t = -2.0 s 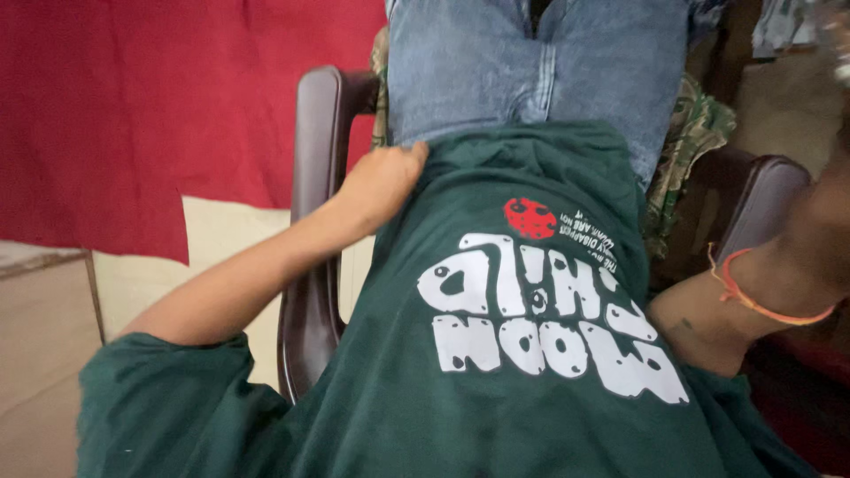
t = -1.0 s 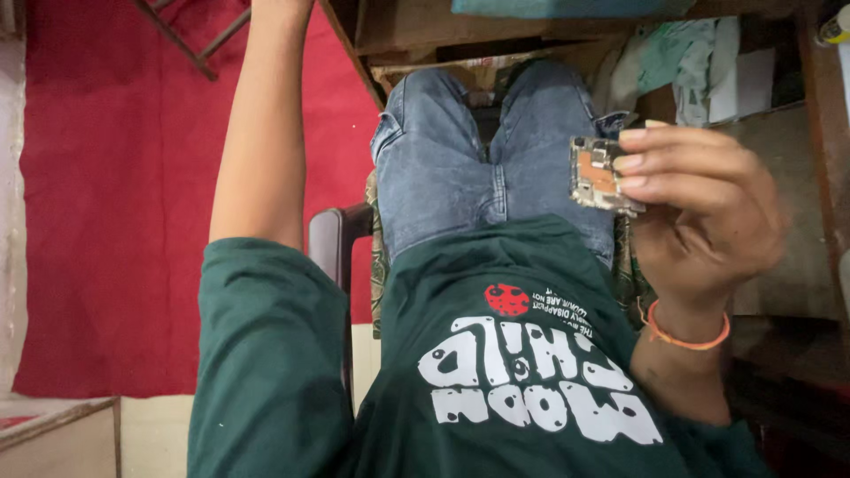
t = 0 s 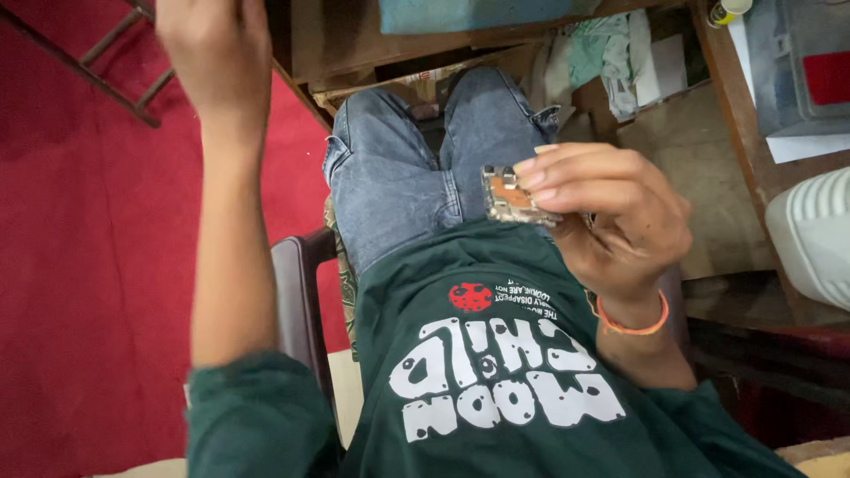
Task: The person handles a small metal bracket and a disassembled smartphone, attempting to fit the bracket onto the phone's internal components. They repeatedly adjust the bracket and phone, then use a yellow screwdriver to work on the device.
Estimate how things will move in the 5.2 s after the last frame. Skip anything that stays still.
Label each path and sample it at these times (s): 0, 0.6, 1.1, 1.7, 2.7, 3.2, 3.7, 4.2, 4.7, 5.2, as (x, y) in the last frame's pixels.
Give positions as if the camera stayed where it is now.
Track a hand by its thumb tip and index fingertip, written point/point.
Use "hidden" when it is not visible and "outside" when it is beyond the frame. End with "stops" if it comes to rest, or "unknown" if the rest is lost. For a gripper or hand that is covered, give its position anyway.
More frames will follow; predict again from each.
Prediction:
phone motherboard with copper patch: (518, 194) (522, 243) (513, 245) (513, 243) (521, 213) (520, 217) (522, 220) (536, 220) (536, 224) (537, 231)
silver SIM tray bracket: hidden (504, 345) (499, 324) (492, 315) (468, 220) (465, 217) (468, 222) (467, 245) (469, 248) (472, 254)
right hand: (519, 198)/(548, 188) (547, 246)/(562, 240) (529, 256)/(551, 247) (517, 253)/(543, 248) (544, 201)/(540, 184) (544, 194)/(544, 176) (539, 188)/(540, 164) (546, 185)/(558, 158) (548, 187)/(556, 162) (555, 193)/(557, 166)

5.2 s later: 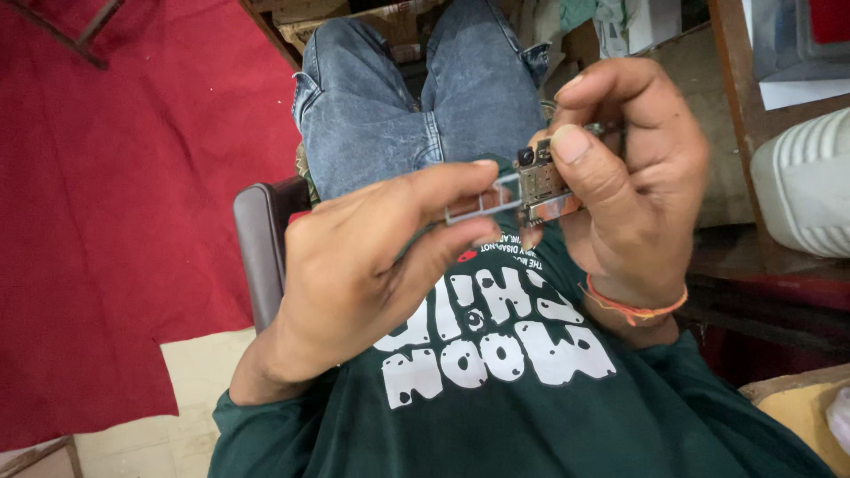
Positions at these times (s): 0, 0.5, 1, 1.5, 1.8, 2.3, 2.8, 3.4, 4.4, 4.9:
phone motherboard with copper patch: (547, 182) (574, 204) (547, 225) (547, 224) (536, 226) (518, 236) (522, 210) (537, 162) (524, 154) (523, 147)
silver SIM tray bracket: (482, 200) (482, 251) (497, 297) (500, 306) (493, 296) (480, 282) (497, 242) (504, 172) (488, 154) (490, 147)
left hand: (495, 229)/(482, 166) (497, 278)/(467, 205) (499, 344)/(461, 326) (480, 315)/(478, 345) (478, 309)/(471, 332) (477, 313)/(462, 304) (502, 244)/(463, 211) (513, 201)/(482, 147) (490, 179)/(476, 139) (484, 165)/(480, 133)
right hand: (571, 138)/(575, 109) (608, 206)/(608, 142) (584, 245)/(592, 247) (605, 241)/(595, 250) (587, 269)/(584, 255) (548, 270)/(565, 249) (524, 203)/(559, 211) (539, 169)/(551, 137) (544, 154)/(540, 116) (541, 142)/(538, 101)

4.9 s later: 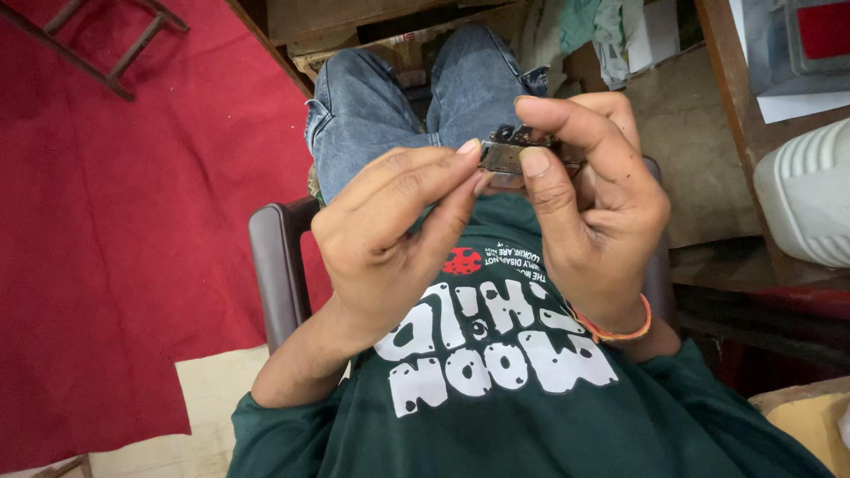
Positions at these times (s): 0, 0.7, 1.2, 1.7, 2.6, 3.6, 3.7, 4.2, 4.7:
phone motherboard with copper patch: (515, 154) (510, 141) (474, 46) (494, 6) outside outside outside outside outside
silver SIM tray bracket: (481, 157) hidden hidden (468, 25) (467, 78) (497, 16) (492, 17) (503, 46) (504, 52)
left hand: (476, 174)/(470, 144) (475, 178)/(458, 132) (434, 81)/(436, 52) (456, 62)/(446, 28) (459, 90)/(458, 98) (468, 58)/(472, 80) (467, 60)/(466, 84) (476, 86)/(478, 115) (474, 91)/(477, 109)
right hand: (532, 149)/(528, 109) (532, 144)/(535, 104) (565, 45)/(489, 15) (550, 13)/outside (525, 36)/outside outside outside outside outside

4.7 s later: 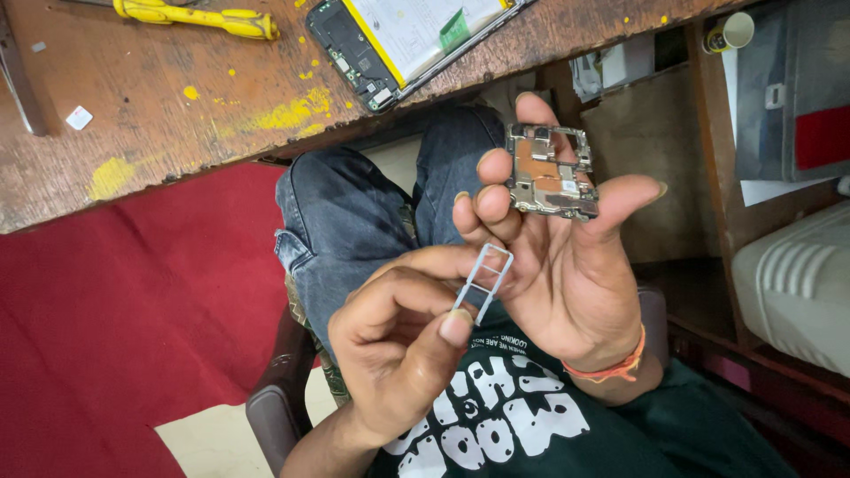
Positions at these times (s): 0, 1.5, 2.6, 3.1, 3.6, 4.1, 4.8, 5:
phone motherboard with copper patch: (551, 171) (603, 140) (395, 249) (315, 348) (284, 383) (302, 384) (310, 361) (315, 355)
silver SIM tray bracket: (482, 283) (146, 58) stops
left hand: (452, 314)/(455, 324) (141, 146)/(119, 171) (392, 324)/(318, 330) (313, 405)/(236, 438) (316, 415)/(244, 461) (306, 439)/outside (306, 409)/(258, 448) (312, 407)/(266, 440)
right hand: (636, 191)/(534, 133) (671, 152)/(586, 106) (495, 207)/(353, 194) (402, 298)/(275, 273) (364, 390)/(237, 296) (395, 336)/(265, 300) (399, 333)/(298, 297) (402, 328)/(304, 288)

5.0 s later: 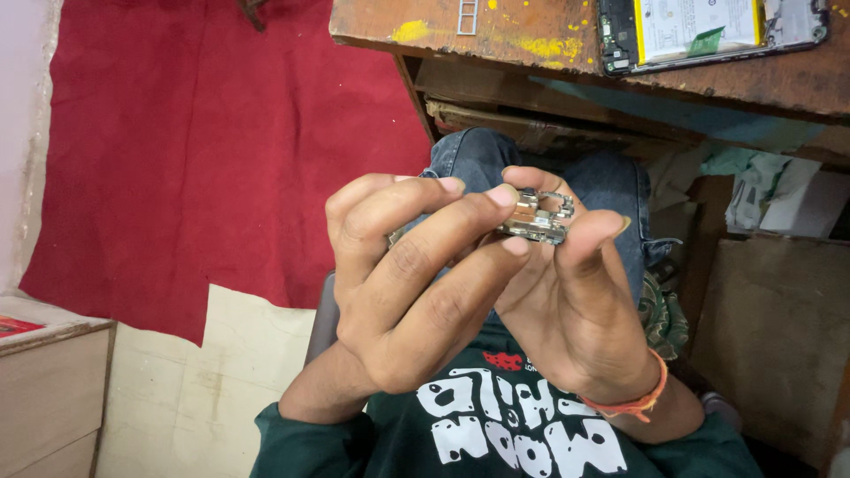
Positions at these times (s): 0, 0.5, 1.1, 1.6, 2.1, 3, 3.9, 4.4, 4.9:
phone motherboard with copper patch: (535, 216) (594, 207) (664, 283) (773, 206) outside outside outside outside outside
opened phone with green-tabbed battery: (712, 24) (712, 24) (712, 24) (712, 24) (758, 66) (783, 57) outside (826, 54) (815, 58)
left hand: (523, 246)/(516, 229) (582, 241)/(570, 242) (672, 293)/(762, 234) (737, 236)/(826, 182) outside outside outside outside outside
right hand: (609, 230)/(515, 189) (655, 235)/(571, 162) (692, 284)/(607, 239) (703, 269)/(661, 209) outside outside outside outside outside

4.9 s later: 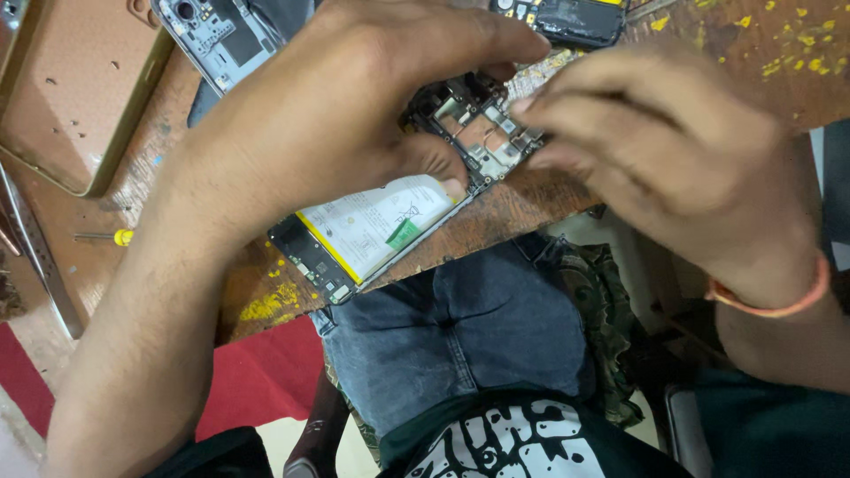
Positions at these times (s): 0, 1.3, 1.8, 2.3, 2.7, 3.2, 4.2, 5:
phone motherboard with copper patch: (481, 130) hidden hidden (445, 81) (434, 124) (430, 112) (420, 93) (415, 95)
opened phone with green-tabbed battery: (398, 202) (319, 193) (319, 193) (347, 173) (352, 194) (343, 158) stops
left hand: (455, 173)/(515, 52) outside (310, 297)/(293, 281) (134, 314)/(96, 309) (204, 301)/(172, 303) (396, 223)/(372, 193) (425, 176)/(419, 133) (425, 172)/(416, 137)

